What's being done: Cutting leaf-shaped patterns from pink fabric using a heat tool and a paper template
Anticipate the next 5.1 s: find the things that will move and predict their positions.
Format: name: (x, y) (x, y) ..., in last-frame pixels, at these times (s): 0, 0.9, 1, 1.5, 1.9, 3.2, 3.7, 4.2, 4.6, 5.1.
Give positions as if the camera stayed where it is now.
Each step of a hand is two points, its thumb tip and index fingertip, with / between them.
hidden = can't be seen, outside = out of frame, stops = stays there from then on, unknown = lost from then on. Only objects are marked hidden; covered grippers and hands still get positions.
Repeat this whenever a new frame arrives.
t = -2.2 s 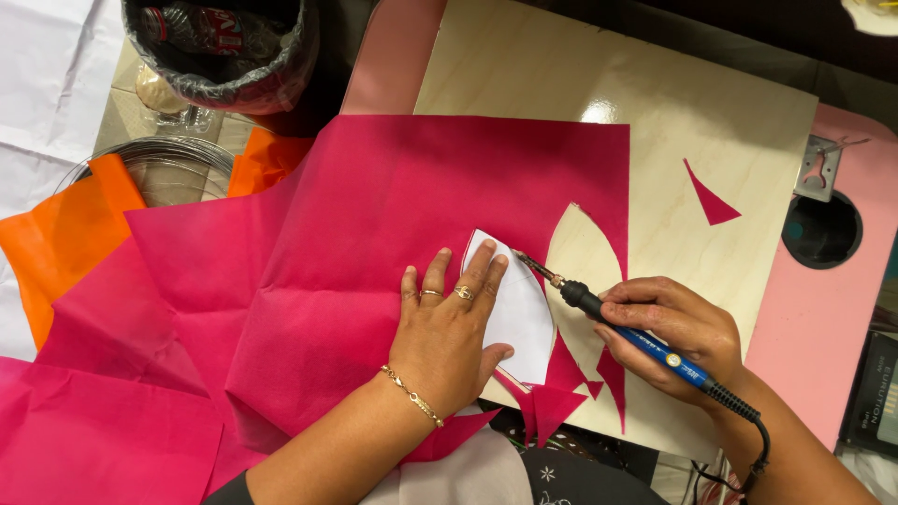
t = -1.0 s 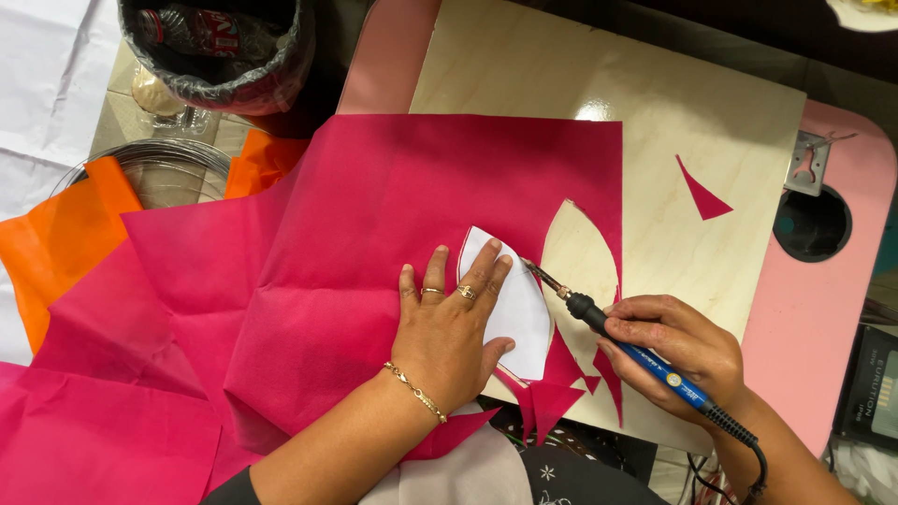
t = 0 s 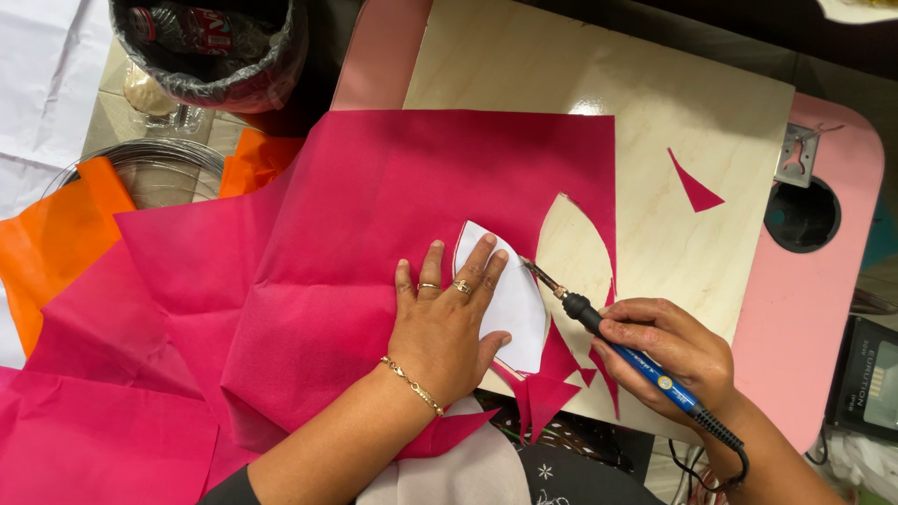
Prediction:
blue and black soldering iron: (612, 337) (619, 358) (619, 360) (618, 376) (617, 386) (759, 381) (613, 385) (606, 376) (611, 388) (616, 396)
right hand: (596, 344)/(602, 326) (600, 363)/(610, 346) (600, 364)/(610, 350) (601, 381)/(611, 363) (600, 388)/(608, 374) (732, 367)/(756, 365) (594, 381)/(604, 370) (588, 373)/(597, 362) (596, 386)/(606, 375) (601, 396)/(610, 385)

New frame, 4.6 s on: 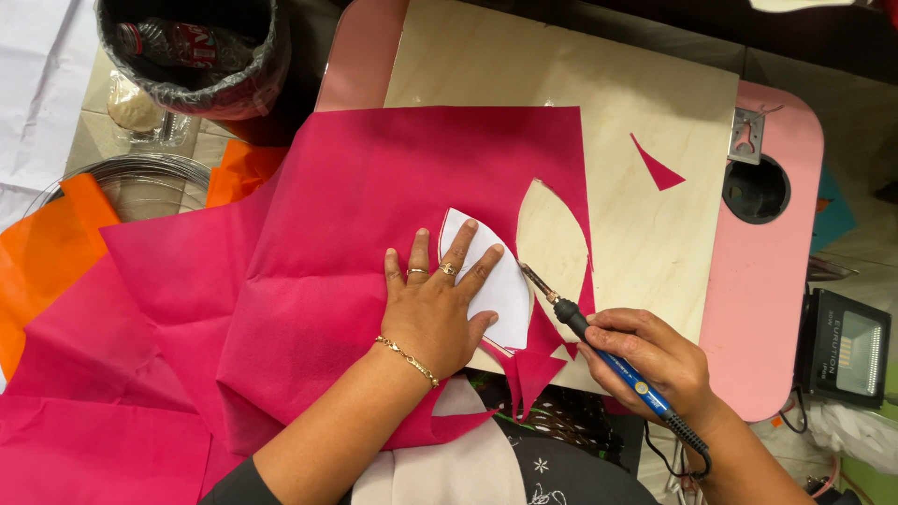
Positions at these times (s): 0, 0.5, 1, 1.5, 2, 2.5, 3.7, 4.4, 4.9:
blue and black soldering iron: (593, 344) (598, 351) (602, 359) (798, 229) (767, 179) (750, 177) (744, 183) stops
left hand: (491, 320)/(497, 245) (491, 318)/(496, 245) (492, 318)/(497, 247) (496, 319)/(498, 248) (494, 321)/(498, 247) (493, 317)/(496, 248) (488, 317)/(488, 253) (488, 318)/(490, 254) (491, 319)/(474, 245)
right hand: (581, 347)/(589, 335) (587, 357)/(594, 345) (592, 366)/(596, 354) (796, 227)/(794, 223) (782, 175)/(755, 176) (782, 191)/(765, 167) (467, 217)/(499, 162) (477, 206)/(498, 164) (482, 210)/(503, 166)

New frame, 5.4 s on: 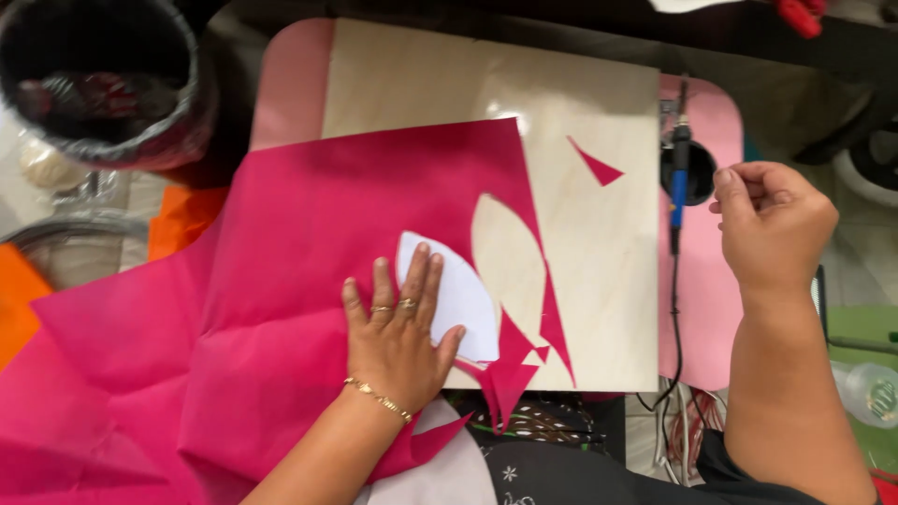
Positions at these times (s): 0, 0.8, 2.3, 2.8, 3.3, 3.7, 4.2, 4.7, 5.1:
blue and black soldering iron: (681, 166) (700, 167) (525, 268) (531, 268) (538, 271) (544, 278) (550, 287) (553, 298) (554, 304)
right hand: (726, 171)/(722, 179) (704, 179)/(718, 179) (532, 282)/(528, 272) (542, 283)/(537, 271) (548, 286)/(545, 278) (556, 295)/(551, 282) (560, 306)/(557, 293) (561, 321)/(561, 308) (562, 326)/(564, 317)

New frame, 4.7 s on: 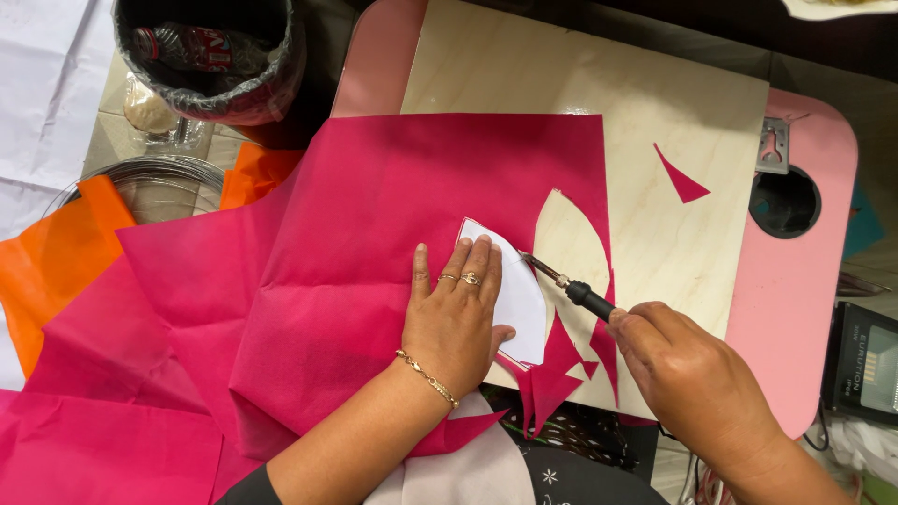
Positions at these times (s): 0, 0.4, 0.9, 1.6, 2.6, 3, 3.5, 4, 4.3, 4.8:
blue and black soldering iron: (610, 313) (611, 320) (614, 328) (617, 340) (623, 362) (627, 366) (847, 264) (816, 201) (788, 206) (785, 208)
left hand: (509, 331)/(495, 247) (510, 330)/(496, 246) (508, 330)/(501, 250) (509, 329)/(502, 251) (509, 329)/(502, 251) (509, 329)/(511, 263) stops
right hand: (618, 338)/(621, 325) (619, 344)/(623, 335) (619, 352)/(625, 345) (623, 362)/(628, 357) (642, 389)/(632, 372) (645, 393)/(638, 382) (844, 281)/(860, 284) (810, 214)/(823, 199) (776, 228)/(804, 211) (685, 228)/(712, 207)

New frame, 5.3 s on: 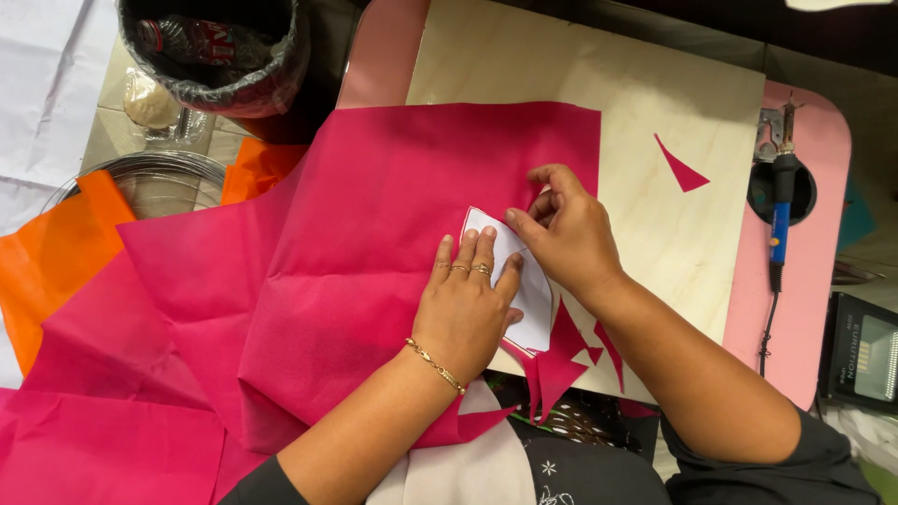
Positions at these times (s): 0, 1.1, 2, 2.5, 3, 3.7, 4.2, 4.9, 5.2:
white leaf-shaped paper template: (516, 278) (499, 276) (518, 349) (515, 402) (417, 347) (468, 289) (483, 280) (375, 260) (463, 377)
large pink fabric sheet: (355, 261) (336, 266) (338, 249) (338, 249) (338, 249) (338, 249) (338, 249) (263, 291) (339, 272)
pink leaf-shaped fabric piece: hidden hidden (570, 369) (522, 294) (598, 274) outside outside hidden hidden
left hand: (518, 315)/(517, 257) (479, 340)/(452, 244) (489, 320)/(487, 314) (506, 357)/(519, 342) (422, 280)/(447, 291) (437, 263)/(444, 257) (448, 257)/(453, 254) (322, 257)/(325, 251) (432, 351)/(432, 345)
right hand: (512, 218)/(531, 182) (506, 336)/(535, 255) (544, 414)/(551, 397) (505, 357)/(535, 249) (610, 279)/(606, 180) outside outside (488, 351)/(483, 325) (480, 247)/(475, 200)

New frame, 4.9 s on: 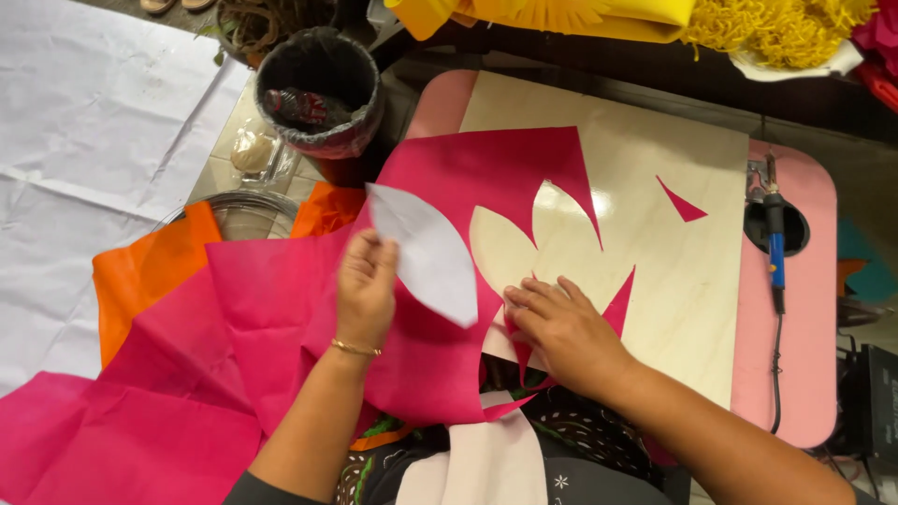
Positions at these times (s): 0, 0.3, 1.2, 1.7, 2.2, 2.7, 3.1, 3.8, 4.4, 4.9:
white leaf-shaped paper template: (424, 254) (492, 352) (546, 243) stops
large pink fabric sheet: (330, 281) (389, 276) (402, 296) (402, 293) stops
left hand: (384, 246)/(386, 243) (466, 327)/(467, 323) (532, 254)/(531, 234) (528, 257)/(524, 236) (532, 251)/(521, 231) (532, 254)/(525, 231) (525, 252)/(524, 228) (523, 254)/(524, 229) (523, 254)/(524, 229) (533, 257)/(526, 228)
right hand: (513, 336)/(510, 314) (510, 247)/(506, 212) (606, 283)/(599, 250) (597, 286)/(594, 253) (595, 286)/(590, 253) (594, 285)/(591, 251) (594, 285)/(591, 252) (593, 291)/(574, 267) (595, 288)/(566, 281) (590, 289)/(566, 284)

